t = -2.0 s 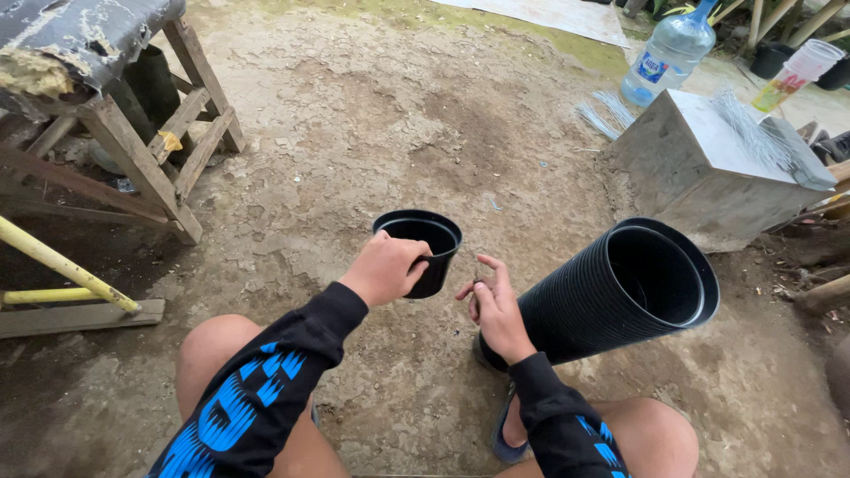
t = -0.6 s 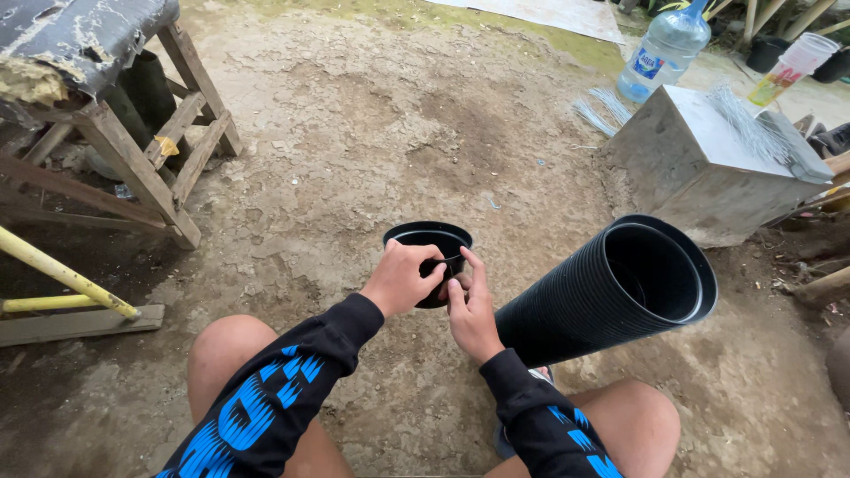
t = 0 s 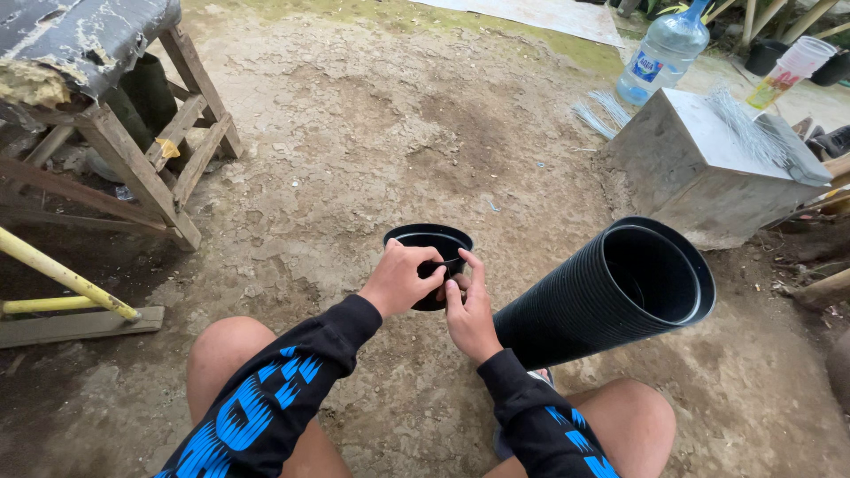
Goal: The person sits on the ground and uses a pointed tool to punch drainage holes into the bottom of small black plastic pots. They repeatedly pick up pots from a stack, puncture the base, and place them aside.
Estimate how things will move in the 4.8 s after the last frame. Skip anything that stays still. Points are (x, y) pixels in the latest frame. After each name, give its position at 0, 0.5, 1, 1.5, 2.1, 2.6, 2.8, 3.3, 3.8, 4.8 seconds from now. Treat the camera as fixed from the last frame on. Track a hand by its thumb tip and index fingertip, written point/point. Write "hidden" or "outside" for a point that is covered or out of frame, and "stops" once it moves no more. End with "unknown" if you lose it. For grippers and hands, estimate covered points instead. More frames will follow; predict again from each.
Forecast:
small black plastic pot: (429, 262) (428, 233) (432, 223) (424, 213) (418, 241) (434, 261) (440, 253) (421, 229) (444, 228) (442, 228)
pointed hole-punching tool: (456, 284) (452, 277) (453, 275) (455, 273) (468, 281) (470, 281) (484, 280) (471, 290) (465, 285) (474, 281)
left hand: (443, 272)/(438, 267) (445, 273)/(441, 272) (449, 277)/(441, 278) (440, 266)/(430, 268) (430, 251)/(426, 247) (430, 283)/(433, 266) (391, 261)/(406, 233) (413, 271)/(417, 270) (436, 275)/(431, 273) (443, 273)/(437, 271)
right hand: (450, 283)/(460, 249) (449, 281)/(457, 257) (453, 275)/(459, 264) (447, 276)/(452, 274) (450, 278)/(458, 262) (456, 278)/(456, 276) (468, 275)/(466, 273) (455, 284)/(458, 257) (450, 276)/(452, 272) (459, 269)/(461, 265)

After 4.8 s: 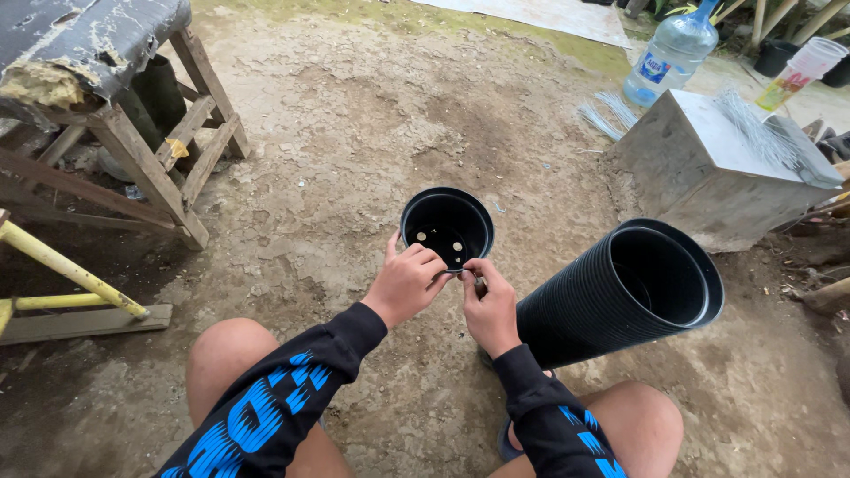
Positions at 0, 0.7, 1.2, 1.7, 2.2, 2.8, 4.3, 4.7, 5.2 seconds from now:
small black plastic pot: (446, 231) (446, 233) (437, 232) (437, 243) (436, 240) (440, 218) (432, 203) (429, 211) (689, 219)
pointed hole-punching tool: (478, 284) (478, 285) (465, 275) (460, 279) (454, 279) (453, 280) (460, 285) (434, 387) (432, 420)
left hand: (447, 276)/(441, 274) (446, 277)/(440, 276) (441, 266)/(440, 263) (443, 268)/(438, 265) (442, 269)/(437, 266) (442, 269)/(440, 266) (436, 246)/(433, 247) (436, 246)/(433, 243) (626, 295)/(626, 295)
right hand: (464, 272)/(465, 268) (462, 273)/(464, 269) (464, 284)/(472, 245) (454, 285)/(466, 246) (450, 284)/(463, 247) (454, 284)/(459, 249) (450, 285)/(460, 276) (433, 399)/(435, 393) (431, 433)/(434, 423)

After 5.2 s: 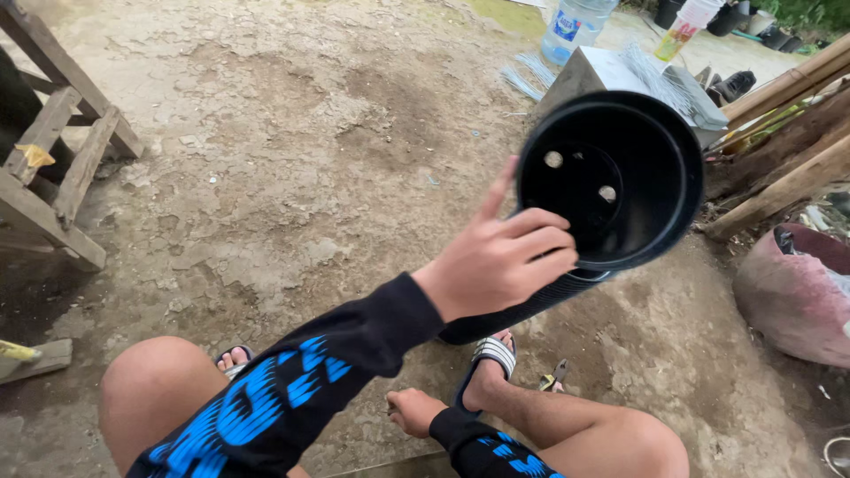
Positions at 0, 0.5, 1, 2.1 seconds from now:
small black plastic pot: (608, 182) (567, 221) (577, 224) (626, 185)
tall stack of black plastic pots: (523, 299) (523, 299) (523, 299) (560, 179)
left hand: (557, 265)/(557, 265) (550, 300)/(556, 267) (518, 295)/(486, 199) (508, 299)/(497, 201)
right hand: (392, 419)/(394, 409) (419, 395)/(424, 386) (506, 329)/(519, 314) (512, 301)/(535, 266)

